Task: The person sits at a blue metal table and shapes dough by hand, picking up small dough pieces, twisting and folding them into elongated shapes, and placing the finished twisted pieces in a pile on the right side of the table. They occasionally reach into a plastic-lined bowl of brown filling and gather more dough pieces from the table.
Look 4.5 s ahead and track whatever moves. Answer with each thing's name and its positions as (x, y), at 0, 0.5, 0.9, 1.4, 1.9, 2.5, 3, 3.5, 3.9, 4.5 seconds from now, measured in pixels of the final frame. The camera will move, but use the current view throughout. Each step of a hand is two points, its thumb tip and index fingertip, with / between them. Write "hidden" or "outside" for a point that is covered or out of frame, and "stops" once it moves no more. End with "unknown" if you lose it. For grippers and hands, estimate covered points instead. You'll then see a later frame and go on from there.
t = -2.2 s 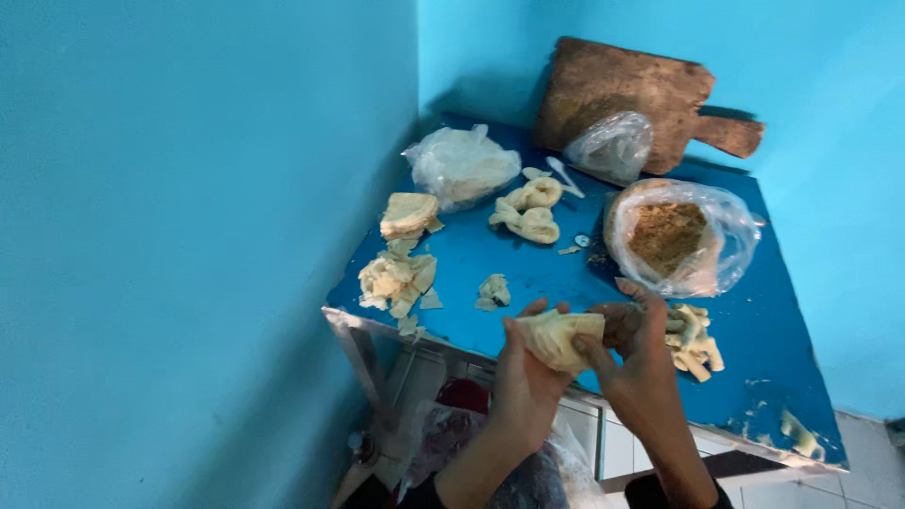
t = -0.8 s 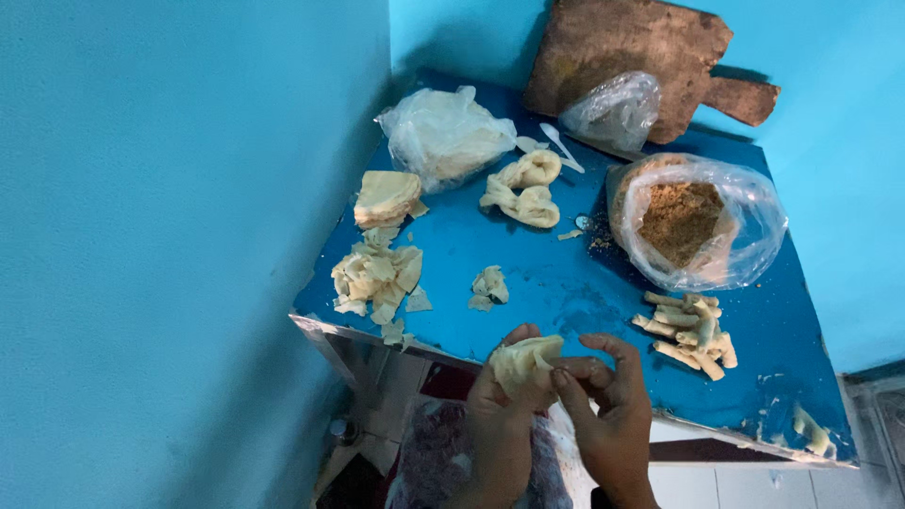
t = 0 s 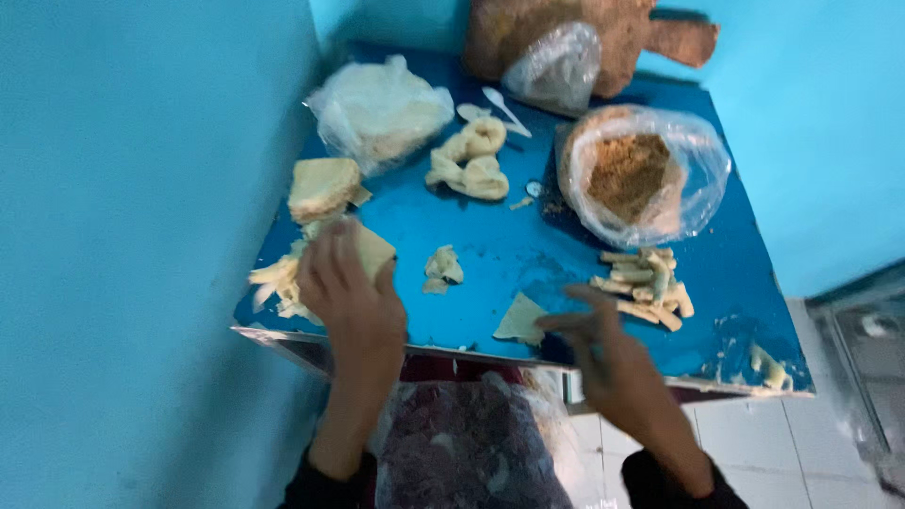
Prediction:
left hand: (392, 264)/(354, 227) (513, 377)/(505, 363) (511, 386)/(515, 367) (512, 371)/(521, 355) (508, 359)/(517, 351) (491, 346)/(479, 335) (492, 344)/(484, 335) (493, 337)/(484, 337) (499, 341)/(495, 333) (503, 350)/(519, 334)
right hand: (573, 345)/(568, 294) (822, 447)/(772, 379) (778, 417)/(733, 384) (555, 328)/(518, 299) (664, 269)/(632, 235) (609, 172)/(622, 117) (504, 341)/(512, 323) (551, 334)/(546, 308) (554, 331)/(546, 292) (545, 345)/(534, 300)

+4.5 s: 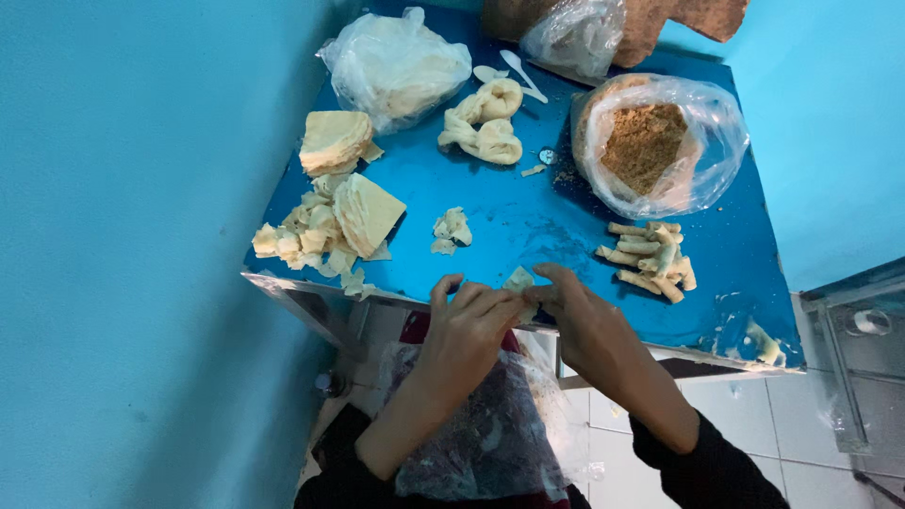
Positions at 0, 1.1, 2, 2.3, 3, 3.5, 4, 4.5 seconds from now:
dough wrapper (small filled roll): (520, 290) (522, 282) (518, 289) (517, 292) (521, 283) (668, 241) stops
left hand: (506, 317)/(523, 301) (507, 308)/(509, 301) (495, 290)/(499, 291) (501, 306)/(500, 311) (463, 279)/(433, 228) (358, 244)/(340, 232) (359, 221)/(350, 196) (363, 230)/(358, 204)
right hand: (547, 314)/(540, 269) (537, 307)/(535, 268) (531, 293)/(526, 253) (535, 305)/(534, 258) (550, 296)/(548, 236) (686, 250)/(721, 208) (375, 216)/(383, 166) (553, 153)/(568, 105)

